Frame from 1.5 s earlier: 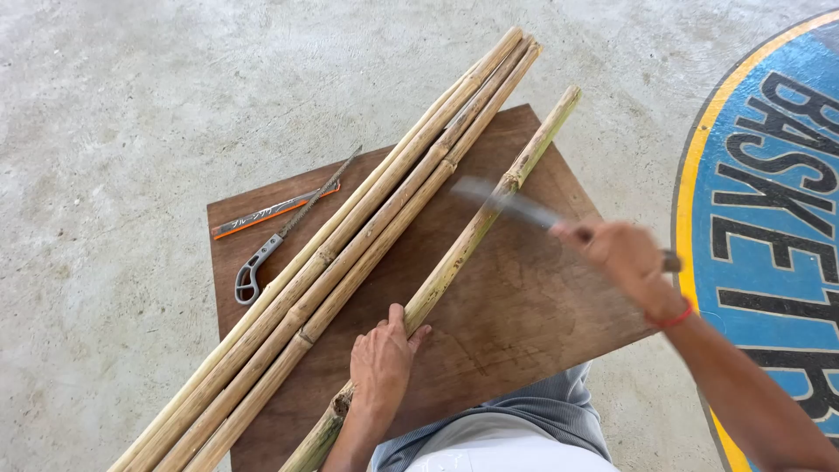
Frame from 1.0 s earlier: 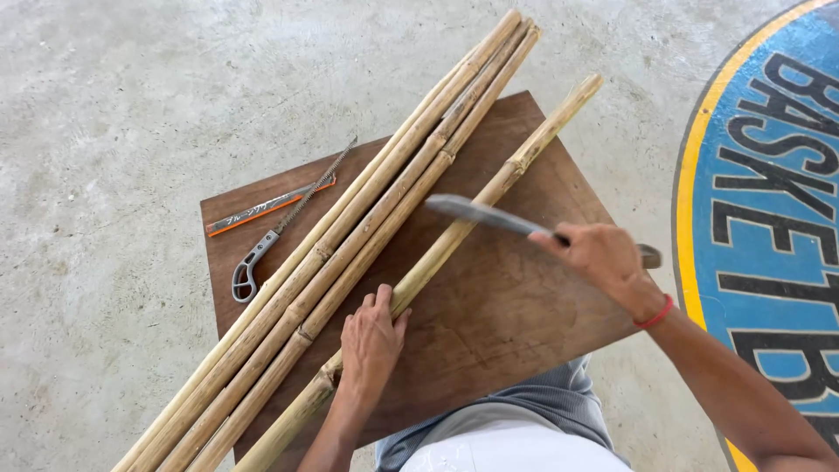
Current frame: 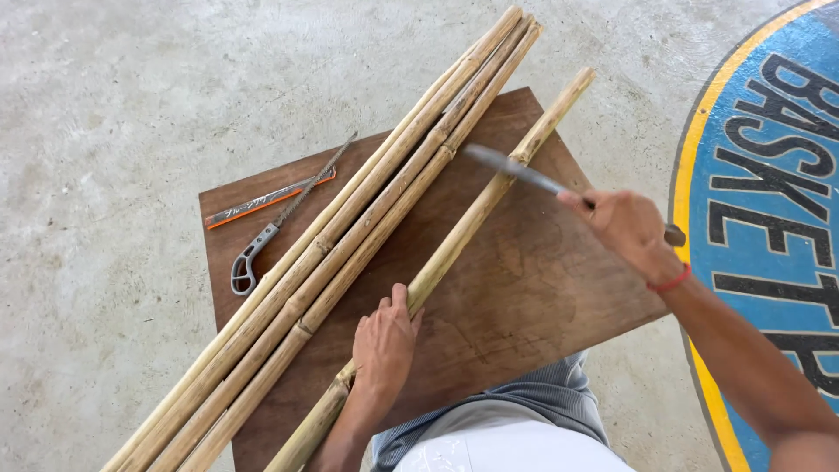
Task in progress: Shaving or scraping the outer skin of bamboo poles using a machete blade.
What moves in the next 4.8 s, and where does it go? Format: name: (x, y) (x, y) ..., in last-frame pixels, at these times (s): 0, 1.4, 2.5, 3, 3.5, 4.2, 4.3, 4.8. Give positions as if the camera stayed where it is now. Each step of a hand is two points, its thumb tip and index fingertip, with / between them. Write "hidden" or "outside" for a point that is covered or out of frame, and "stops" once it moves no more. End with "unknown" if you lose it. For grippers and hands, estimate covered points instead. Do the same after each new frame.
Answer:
machete with dark handle: (553, 187) (561, 182) (546, 197) (533, 193) (555, 176) (596, 156) (571, 179) (562, 210)
greenish bamboo pole: (433, 273) (431, 281) (430, 282) (430, 284) (432, 291) (433, 296) stops
left hand: (421, 312)/(401, 306) (420, 322)/(393, 329) (410, 334)/(380, 342) (412, 337)/(389, 346) (416, 342)/(392, 351) stops
right hand: (562, 203)/(592, 223) (563, 208)/(579, 220) (555, 210)/(585, 222) (544, 208)/(574, 229) (564, 186)/(595, 218) (608, 175)/(632, 195) (582, 192)/(600, 196) (577, 223)/(603, 234)

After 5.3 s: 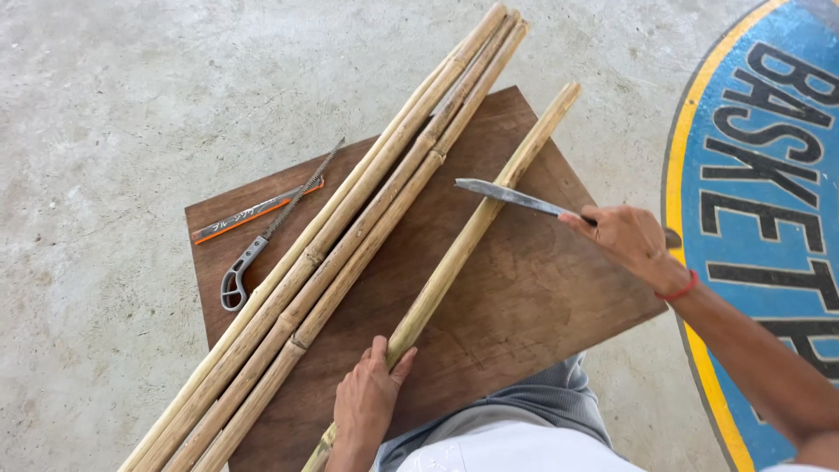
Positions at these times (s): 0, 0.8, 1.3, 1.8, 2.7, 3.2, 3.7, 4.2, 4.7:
machete with dark handle: (551, 210) (634, 120) (564, 166) (543, 204) (583, 186) (563, 185) (521, 234) (561, 182) (512, 251)
greenish bamboo pole: (427, 300) (428, 303) (436, 274) (432, 276) (433, 284) (428, 270) (432, 268) stops
left hand: (411, 355)/(384, 365) (410, 359)/(383, 369) (429, 315)/(399, 314) (426, 311)/(399, 316) (425, 307)/(398, 305) (426, 299)/(402, 304) (426, 294)/(400, 301) (425, 302)/(400, 293) (424, 308)/(399, 297)
right hand: (563, 223)/(595, 234) (639, 130)/(662, 162) (578, 179)/(603, 198) (551, 224)/(577, 231) (591, 199)/(613, 217) (571, 199)/(600, 225) (534, 249)/(566, 252) (571, 201)/(589, 230) (526, 264)/(558, 263)

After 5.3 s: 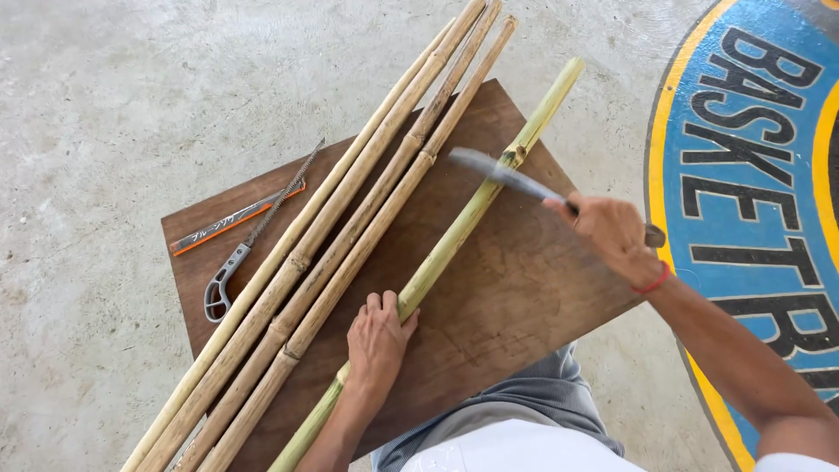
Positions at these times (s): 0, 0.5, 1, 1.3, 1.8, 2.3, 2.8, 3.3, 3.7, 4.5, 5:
machete with dark handle: (541, 193) (516, 228) (560, 195) (559, 185) (527, 239) (523, 240) (577, 166) (508, 257) (570, 178) (558, 156) (546, 203)
greenish bamboo pole: (427, 273) (432, 284) (435, 276) (432, 272) (432, 274) (434, 279) (436, 272) (436, 282) (435, 274) (441, 244) (444, 246)
left hand: (417, 315)/(394, 312) (419, 319)/(395, 317) (421, 314)/(398, 313) (422, 315)/(399, 313) (420, 315)/(397, 316) (425, 315)/(397, 314) (423, 317)/(399, 314) (429, 317)/(400, 315) (426, 307)/(400, 306) (435, 275)/(409, 272) (436, 277)/(407, 273)
right hand: (549, 208)/(578, 221) (529, 246)/(534, 246) (557, 231)/(580, 240) (563, 214)/(578, 226) (549, 242)/(569, 244) (537, 260)/(568, 262) (551, 225)/(570, 228) (527, 256)/(553, 258) (579, 191)/(607, 207) (568, 170)/(599, 194) (560, 214)/(584, 219)

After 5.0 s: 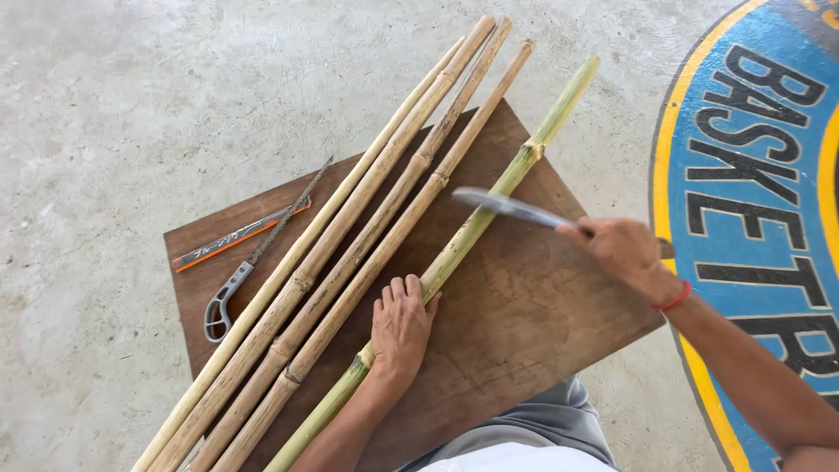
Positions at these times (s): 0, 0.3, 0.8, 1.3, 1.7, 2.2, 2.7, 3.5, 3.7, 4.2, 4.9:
machete with dark handle: (549, 220) (552, 204) (565, 182) (528, 231) (540, 222) (540, 206) (556, 182) (552, 200) (528, 225) (533, 207) (575, 176)
right hand: (563, 232)/(586, 237) (563, 228)/(589, 233) (577, 193)/(587, 207) (542, 245)/(564, 243) (554, 236)/(583, 243) (556, 221)/(565, 220) (569, 200)/(598, 218) (563, 216)/(575, 218) (542, 247)/(569, 249) (554, 207)/(568, 216) (588, 182)/(607, 200)

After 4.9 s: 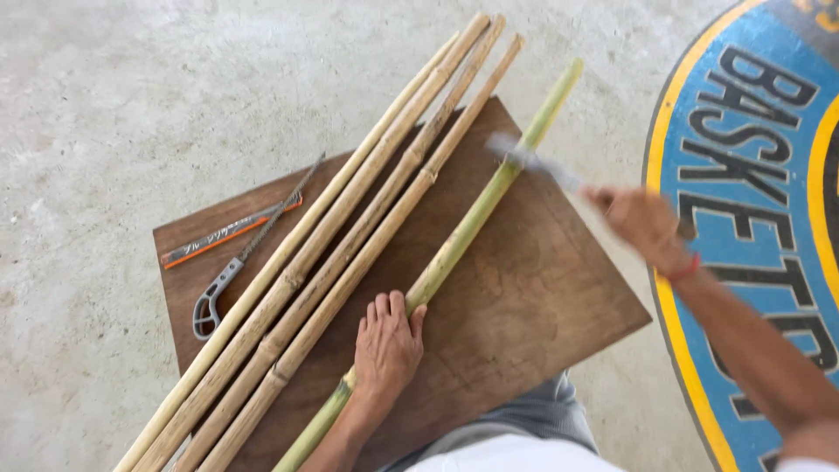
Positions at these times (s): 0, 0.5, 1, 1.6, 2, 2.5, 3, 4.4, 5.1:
machete with dark handle: (570, 181) (539, 220) (574, 169) (541, 170) (539, 173) (545, 195) (533, 195) (506, 202) (489, 213)
greenish bamboo pole: (431, 277) (426, 270) (427, 275) (394, 272) (375, 264) (379, 284) (386, 285) (355, 268) (338, 260)
left hand: (422, 309)/(399, 311) (414, 298)/(396, 312) (419, 300)/(394, 307) (372, 298)/(360, 285) (342, 290)/(337, 265) (369, 310)/(342, 278) (385, 311)/(357, 290) (333, 285)/(337, 253) (306, 276)/(322, 247)
right hand: (583, 187)/(602, 205) (554, 229)/(584, 237) (584, 181)/(587, 190) (547, 192)/(566, 220) (538, 196)/(558, 233) (548, 202)/(561, 223) (542, 206)/(563, 231) (508, 238)/(522, 259) (495, 226)/(525, 258)

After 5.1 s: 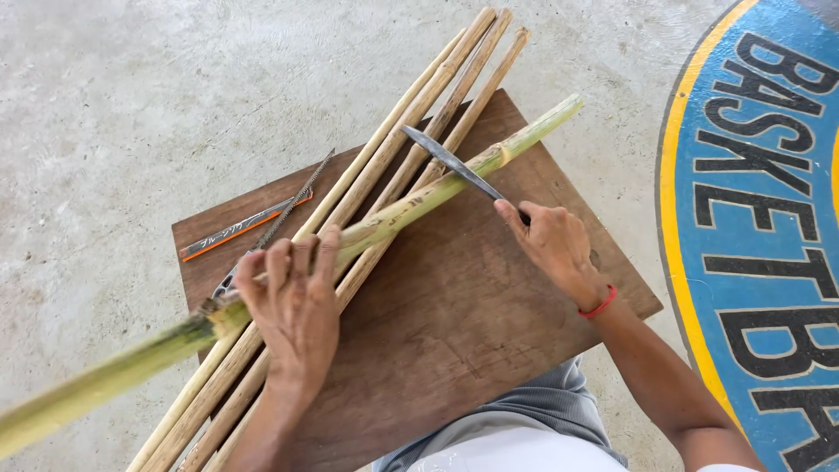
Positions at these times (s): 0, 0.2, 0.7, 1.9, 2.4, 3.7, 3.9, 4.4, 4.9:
machete with dark handle: (496, 195) (493, 190) (478, 170) (490, 180) (465, 216) (469, 220) (515, 164) (599, 172) (636, 234)
greenish bamboo pole: (347, 243) (305, 234) (282, 242) (354, 273) (355, 268) (379, 276) (382, 279) (389, 271) (411, 280)
left hand: (317, 259)/(332, 230) (262, 248)/(268, 239) (244, 296)/(63, 379) (229, 372)/(262, 353) (239, 361)/(252, 341) (285, 427)/(321, 371) (296, 427)/(328, 373) (318, 385)/(342, 355) (369, 345)/(376, 339)
right hand: (501, 208)/(532, 239) (498, 202)/(525, 237) (488, 183)/(510, 222) (510, 194)/(532, 228) (482, 225)/(508, 258) (485, 239)/(510, 257) (526, 184)/(552, 221) (584, 180)/(606, 202) (633, 240)/(637, 257)

